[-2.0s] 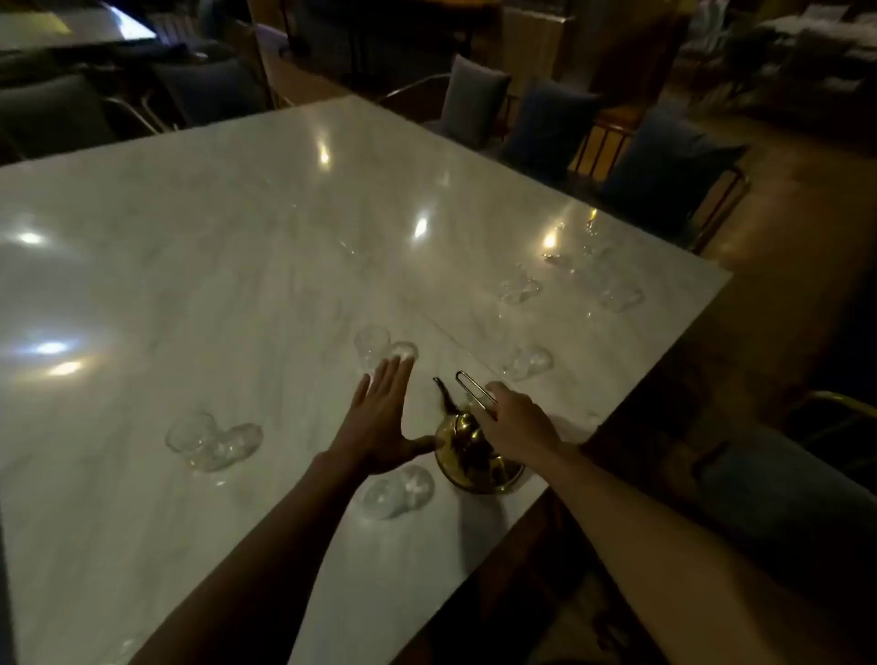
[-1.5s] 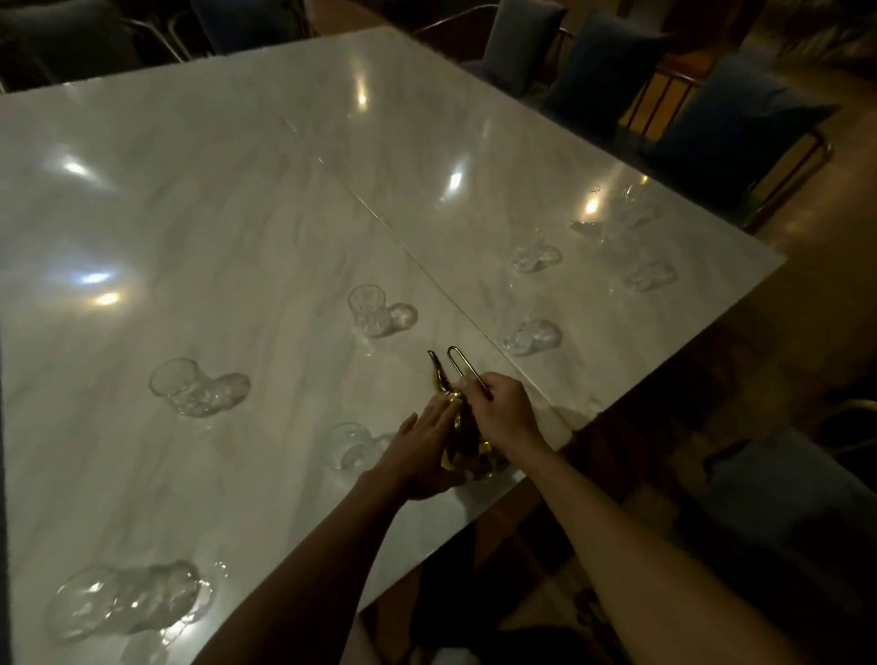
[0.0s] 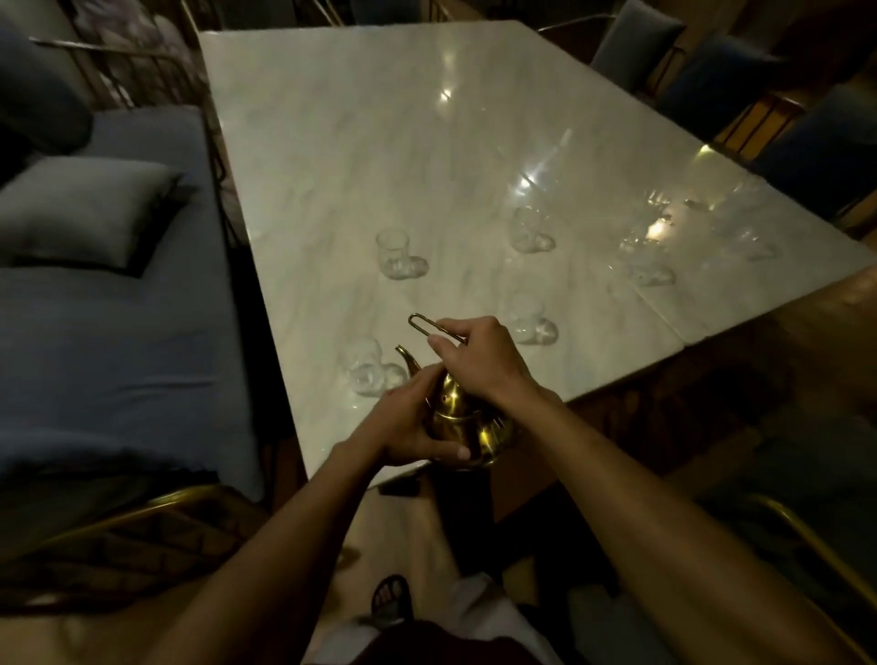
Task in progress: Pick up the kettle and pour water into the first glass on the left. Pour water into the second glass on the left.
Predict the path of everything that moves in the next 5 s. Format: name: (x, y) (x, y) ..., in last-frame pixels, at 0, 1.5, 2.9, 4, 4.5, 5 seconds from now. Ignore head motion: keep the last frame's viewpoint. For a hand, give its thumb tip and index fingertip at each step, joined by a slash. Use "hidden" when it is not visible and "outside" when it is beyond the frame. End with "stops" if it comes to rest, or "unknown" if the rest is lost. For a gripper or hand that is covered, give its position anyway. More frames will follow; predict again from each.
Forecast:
gold metal kettle: (466, 418) (425, 403) (430, 410) (432, 386) (456, 294) (465, 247)
left hand: (473, 453)/(458, 364) (432, 431)/(413, 356) (435, 441)/(421, 360) (439, 419)/(428, 335) (460, 325)/(450, 250) (467, 273)/(449, 216)
right hand: (433, 332)/(440, 314) (367, 325)/(381, 311) (372, 328)/(385, 313) (395, 299)/(402, 275) (429, 205)/(429, 186) (429, 169)/(426, 157)

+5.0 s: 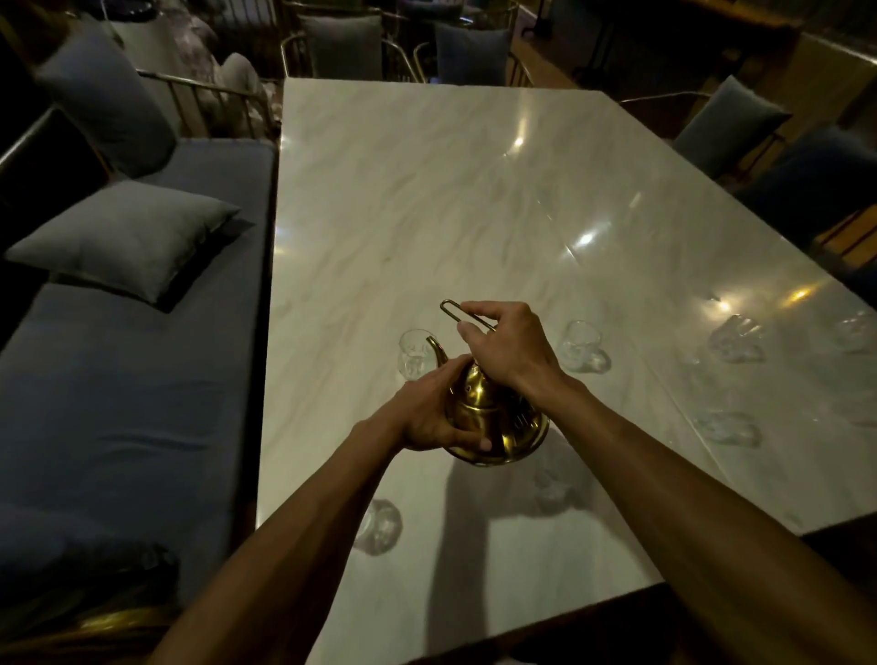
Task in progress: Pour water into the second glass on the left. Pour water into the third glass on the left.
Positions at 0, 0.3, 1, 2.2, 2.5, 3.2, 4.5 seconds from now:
gold metal kettle: (493, 413) (493, 392) (493, 382) (497, 379) (497, 380) (496, 380) (570, 490)
left hand: (491, 444)/(483, 355) (495, 419)/(479, 345) (490, 407)/(475, 342) (493, 403)/(479, 339) (494, 404)/(479, 341) (494, 405)/(477, 341) (566, 526)/(566, 406)
right hand: (463, 317)/(463, 296) (456, 306)/(455, 290) (447, 303)/(445, 289) (450, 299)/(449, 287) (450, 300)/(449, 288) (450, 300)/(449, 288) (571, 371)/(580, 343)

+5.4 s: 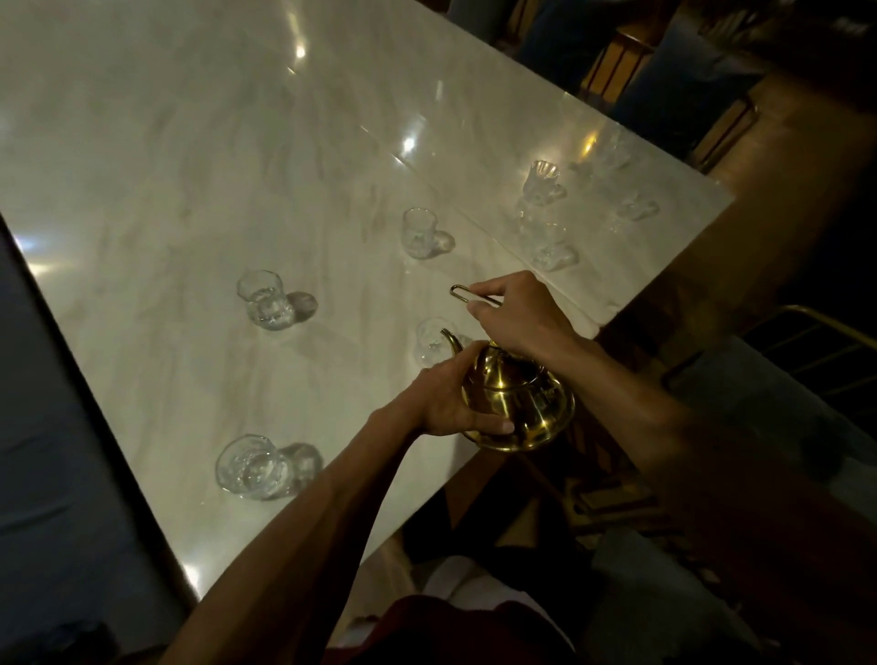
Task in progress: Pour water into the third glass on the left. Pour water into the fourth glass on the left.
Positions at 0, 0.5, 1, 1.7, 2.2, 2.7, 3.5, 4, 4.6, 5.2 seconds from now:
gold metal kettle: (515, 396) (519, 388) (521, 382) (529, 382) (534, 380) (540, 374) (548, 374) (561, 338) (546, 238) (516, 211)
left hand: (512, 426)/(496, 341) (516, 415)/(498, 343) (512, 408)/(495, 338) (520, 406)/(501, 339) (525, 404)/(504, 337) (532, 401)/(511, 335) (549, 404)/(519, 329) (558, 361)/(533, 284) (544, 262)/(513, 205) (522, 228)/(485, 194)
right hand: (471, 298)/(470, 281) (464, 300)/(463, 286) (465, 293)/(459, 283) (468, 298)/(462, 285) (472, 298)/(466, 285) (480, 293)/(471, 282) (501, 290)/(493, 273) (528, 240)/(521, 221) (508, 159)/(497, 145) (464, 151)/(455, 145)

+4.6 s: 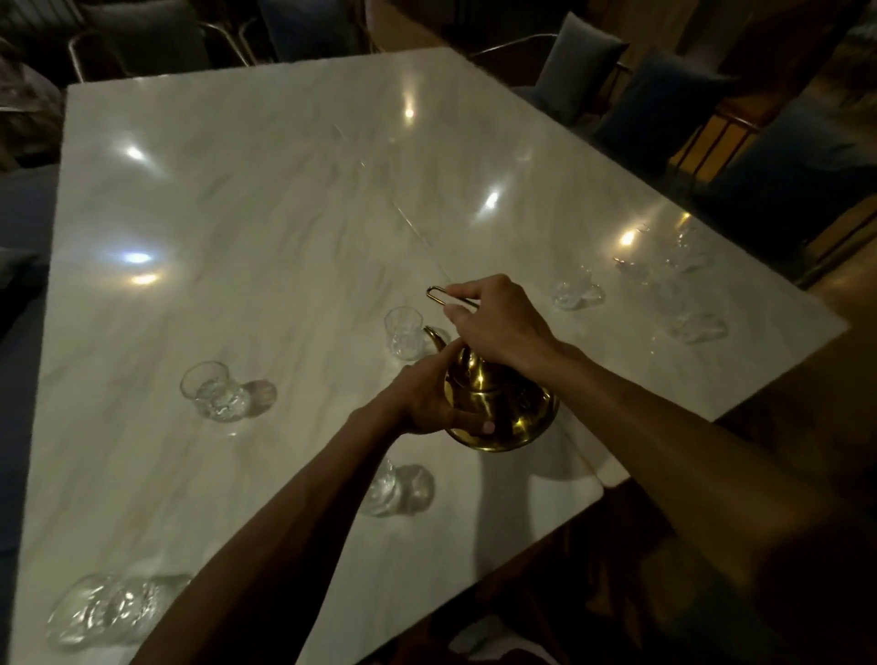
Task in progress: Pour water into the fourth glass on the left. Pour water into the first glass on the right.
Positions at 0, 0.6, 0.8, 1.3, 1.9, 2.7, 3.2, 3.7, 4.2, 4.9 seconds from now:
gold metal kettle: (497, 398) (484, 345) (481, 341) (476, 339) (476, 334) (476, 334) (478, 334) (477, 337) (506, 351) (663, 412)
left hand: (493, 428)/(478, 340) (485, 369)/(463, 312) (481, 365)/(460, 311) (474, 362)/(455, 313) (475, 354)/(456, 309) (473, 354)/(453, 308) (473, 356)/(454, 306) (475, 358)/(458, 308) (511, 376)/(494, 308) (659, 442)/(643, 366)
right hand: (449, 302)/(447, 279) (425, 272)/(422, 261) (421, 271)/(417, 263) (412, 273)/(409, 265) (410, 270)/(406, 265) (406, 270)/(406, 264) (407, 268)/(407, 262) (417, 263)/(414, 257) (481, 264)/(481, 248) (623, 313)/(617, 300)

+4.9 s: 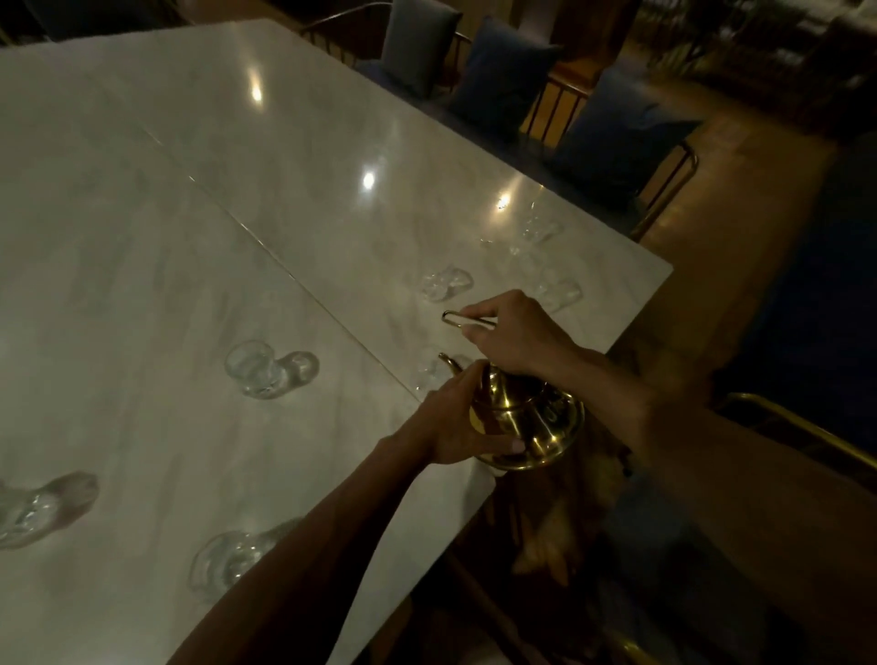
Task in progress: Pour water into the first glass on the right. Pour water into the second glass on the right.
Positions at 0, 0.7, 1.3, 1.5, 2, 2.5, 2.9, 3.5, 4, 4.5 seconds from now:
gold metal kettle: (522, 414) (537, 397) (538, 398) (538, 398) (541, 392) (542, 392) (542, 393) (538, 394) (546, 331) (542, 274)
left hand: (524, 444)/(502, 363) (538, 421)/(508, 357) (533, 423)/(509, 359) (533, 422)/(510, 358) (542, 414)/(510, 353) (539, 416)/(508, 352) (535, 417)/(509, 353) (543, 421)/(514, 353) (557, 362)/(524, 289) (550, 302)/(517, 249)
right hand: (465, 323)/(459, 306) (467, 322)/(459, 312) (466, 325)/(458, 321) (463, 326)/(459, 322) (460, 325)/(455, 319) (461, 326)/(459, 324) (458, 323)/(459, 324) (484, 308)/(477, 296) (515, 255)/(509, 233) (496, 210)/(488, 198)

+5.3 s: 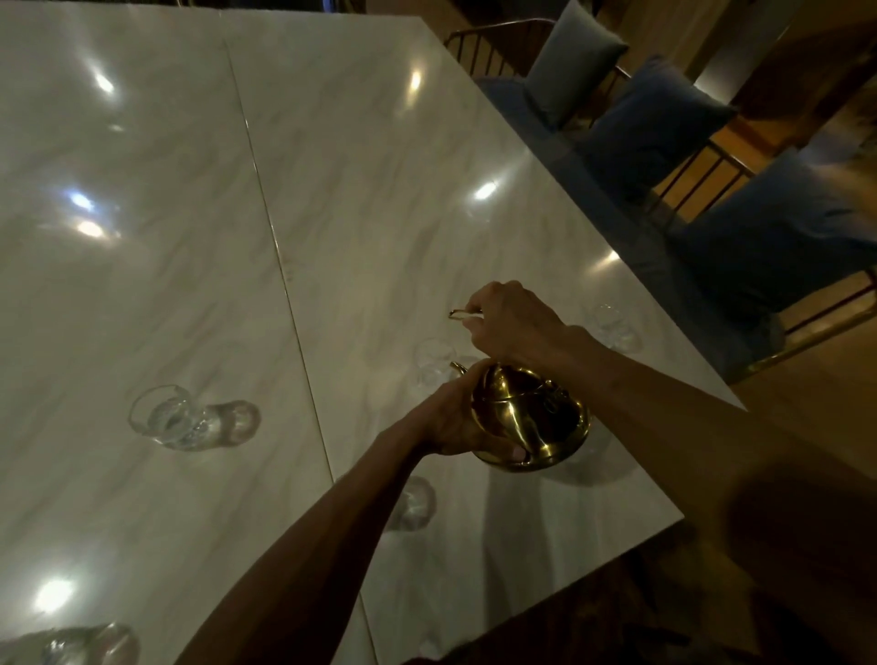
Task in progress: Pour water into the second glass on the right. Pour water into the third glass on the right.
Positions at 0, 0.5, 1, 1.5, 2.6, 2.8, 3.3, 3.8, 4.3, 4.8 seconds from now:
gold metal kettle: (528, 413) (526, 408) (526, 402) (528, 397) (529, 402) (528, 412) (608, 471) (710, 539) (708, 531) (704, 522)
left hand: (513, 448)/(505, 361) (508, 441)/(500, 360) (513, 438)/(496, 354) (520, 433)/(499, 349) (515, 438)/(502, 352) (515, 450)/(506, 359) (602, 513)/(589, 402) (695, 586)/(685, 463) (690, 573)/(681, 460) (683, 562)/(680, 456)
right hand: (464, 317)/(471, 313) (458, 315)/(466, 304) (454, 314)/(460, 301) (453, 311)/(459, 300) (456, 309)/(463, 299) (471, 312)/(475, 307) (586, 356)/(587, 335) (687, 413)/(683, 397) (654, 412)/(655, 398) (642, 407)/(643, 404)

